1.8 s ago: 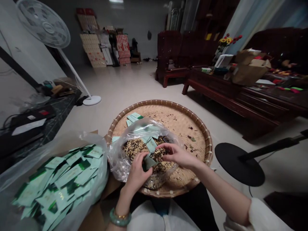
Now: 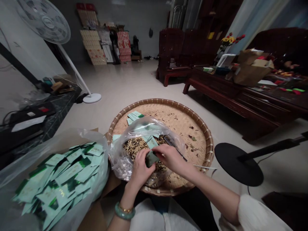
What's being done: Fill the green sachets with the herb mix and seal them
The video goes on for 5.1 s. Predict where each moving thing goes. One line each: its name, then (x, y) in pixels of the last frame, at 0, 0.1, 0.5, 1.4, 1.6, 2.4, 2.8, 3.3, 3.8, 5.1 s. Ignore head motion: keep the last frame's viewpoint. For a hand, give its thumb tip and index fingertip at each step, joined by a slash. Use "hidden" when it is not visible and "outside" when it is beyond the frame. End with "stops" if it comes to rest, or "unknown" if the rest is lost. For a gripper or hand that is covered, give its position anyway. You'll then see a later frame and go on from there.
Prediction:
green sachet: (151, 158) (151, 158) (137, 155) (136, 156) (144, 156) (144, 159) (146, 158) (155, 160) (159, 164) (157, 176)
left hand: (152, 162)/(152, 150) (151, 162)/(151, 151) (141, 159)/(136, 148) (138, 160)/(136, 149) (142, 160)/(142, 149) (144, 160)/(144, 150) (147, 160)/(146, 149) (153, 167)/(150, 160) (158, 171)/(157, 162) (160, 172)/(161, 170)
right hand: (157, 154)/(150, 153) (159, 151)/(152, 150) (156, 157)/(151, 154) (151, 152)/(148, 152) (151, 150)/(148, 148) (151, 161)/(150, 159) (152, 162)/(150, 157) (163, 151)/(164, 149) (159, 147)/(162, 152) (161, 183)/(156, 171)

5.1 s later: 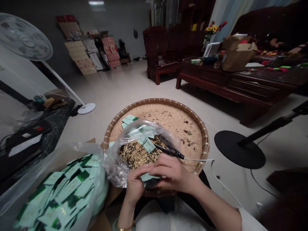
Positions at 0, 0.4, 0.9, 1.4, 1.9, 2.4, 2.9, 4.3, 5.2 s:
green sachet: (151, 179) (152, 175) (150, 169) (146, 168) (155, 172) (153, 169) (150, 166) (150, 165) (156, 173)
black handheld heat sealer: (169, 148) (169, 148) (166, 148) (166, 143) (162, 156) (165, 151) (167, 150) (167, 150) (170, 146)
left hand: (154, 175)/(155, 172) (150, 168)/(152, 176) (157, 166)/(156, 163) (154, 165)/(152, 162) (165, 174)/(161, 169) (161, 171)/(159, 168) (159, 168)/(157, 166) (158, 168)/(155, 167) (164, 175)/(158, 174)
right hand: (153, 186)/(148, 175) (152, 165)/(154, 169) (160, 149)/(159, 146) (168, 149)/(163, 140) (161, 161)/(155, 156) (162, 156)/(156, 150) (163, 156)/(158, 148) (163, 155)/(159, 148) (153, 155)/(155, 159)

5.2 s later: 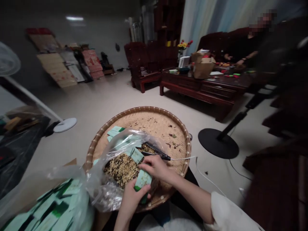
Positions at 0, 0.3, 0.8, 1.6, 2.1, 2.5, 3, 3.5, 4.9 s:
green sachet: (143, 184) (143, 183) (132, 179) hidden hidden hidden hidden hidden hidden
green sachet: hidden hidden hidden hidden (128, 152) (135, 175) (131, 168) (142, 171) (142, 175)
left hand: (150, 185)/(145, 185) (149, 186)/(144, 187) (132, 180)/(135, 183) (115, 186)/(113, 176) (118, 189)/(117, 178) (128, 179)/(124, 172) (125, 174)/(126, 174) unknown
right hand: (139, 167)/(141, 170) (139, 163)/(144, 170) (193, 145)/(190, 174) (128, 152)/(128, 148) (133, 149)/(132, 147) (139, 166)/(134, 168) (146, 160)/(142, 159) (152, 164)/(149, 162) (145, 176)/(143, 173)

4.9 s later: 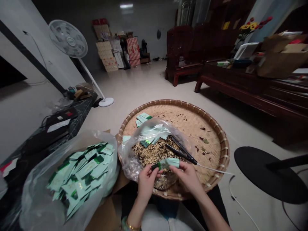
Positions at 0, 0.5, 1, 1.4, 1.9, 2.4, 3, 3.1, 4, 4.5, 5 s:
green sachet: (166, 164) (165, 168) (161, 169) (144, 163) (142, 163) (143, 164) (144, 164) (144, 164) (156, 160) stops
left hand: (160, 167)/(159, 168) (154, 169)/(154, 158) (156, 175)/(161, 162) (147, 167)/(144, 157) (145, 167)/(142, 157) (146, 167)/(143, 158) (147, 167)/(144, 159) (148, 167)/(144, 159) (155, 164)/(155, 153) stops
right hand: (169, 167)/(167, 163) (170, 166)/(167, 176) (168, 166)/(166, 177) (172, 157)/(162, 148) (172, 163)/(159, 154) (165, 164)/(155, 150) (164, 165)/(158, 156) (164, 164)/(159, 155) (169, 157)/(160, 155) (166, 157)/(158, 155) (163, 158)/(155, 154)

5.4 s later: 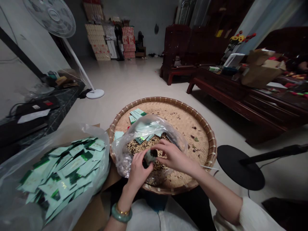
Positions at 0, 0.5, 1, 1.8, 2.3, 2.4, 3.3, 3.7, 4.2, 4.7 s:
green sachet: (150, 158) (147, 162) (147, 166) (150, 157) (152, 159) (151, 159) (151, 166) (153, 167) stops
left hand: (149, 161)/(150, 149) (149, 164)/(149, 153) (149, 167)/(149, 156) (150, 169)/(150, 160) (150, 168)/(150, 160) (149, 167)/(148, 160) (151, 158)/(151, 158) (153, 157)/(151, 160) (159, 166)/(156, 160) (159, 173)/(157, 164)
right hand: (157, 158)/(149, 151) (153, 162)/(148, 157) (155, 175)/(152, 169) (160, 156)/(158, 150) (162, 158)/(166, 157) (164, 157)/(168, 156) (157, 158)/(158, 149) (156, 155)/(159, 157) (153, 158)/(157, 160) (156, 159)/(156, 155)

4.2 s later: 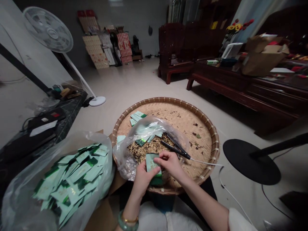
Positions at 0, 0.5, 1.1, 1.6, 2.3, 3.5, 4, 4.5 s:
black handheld heat sealer: (176, 148) (176, 148) (176, 148) (176, 148) (176, 148) (176, 148) (173, 146) (168, 156)
left hand: (160, 167)/(157, 161) (161, 173)/(158, 165) (156, 171)/(156, 158) (154, 173)/(156, 155) (154, 171)/(154, 155) (162, 165)/(162, 163) (160, 164)/(158, 161) (164, 169)/(160, 164)
right hand: (153, 159)/(158, 161) (156, 160)/(156, 156) (163, 179)/(162, 178) (159, 170)/(158, 170) (165, 160)/(160, 160) (160, 154)/(161, 154) (172, 148)/(171, 137) (167, 162)/(162, 151)

